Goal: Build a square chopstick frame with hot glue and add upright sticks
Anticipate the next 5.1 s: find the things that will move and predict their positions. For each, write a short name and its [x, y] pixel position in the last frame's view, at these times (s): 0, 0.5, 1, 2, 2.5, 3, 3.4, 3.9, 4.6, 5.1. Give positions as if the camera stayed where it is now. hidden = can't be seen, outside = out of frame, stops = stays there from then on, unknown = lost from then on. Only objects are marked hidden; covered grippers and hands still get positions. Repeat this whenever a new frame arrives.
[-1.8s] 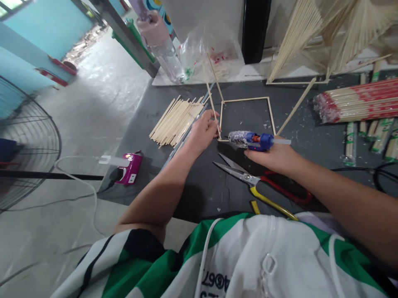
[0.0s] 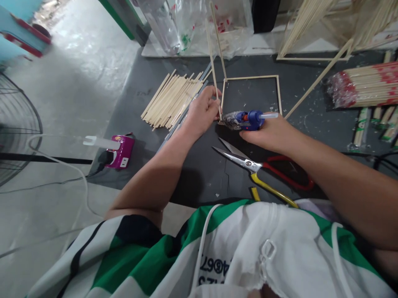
blue hot glue gun: [244, 120] [244, 121] [250, 115] [250, 115] [251, 115] [251, 116] stops

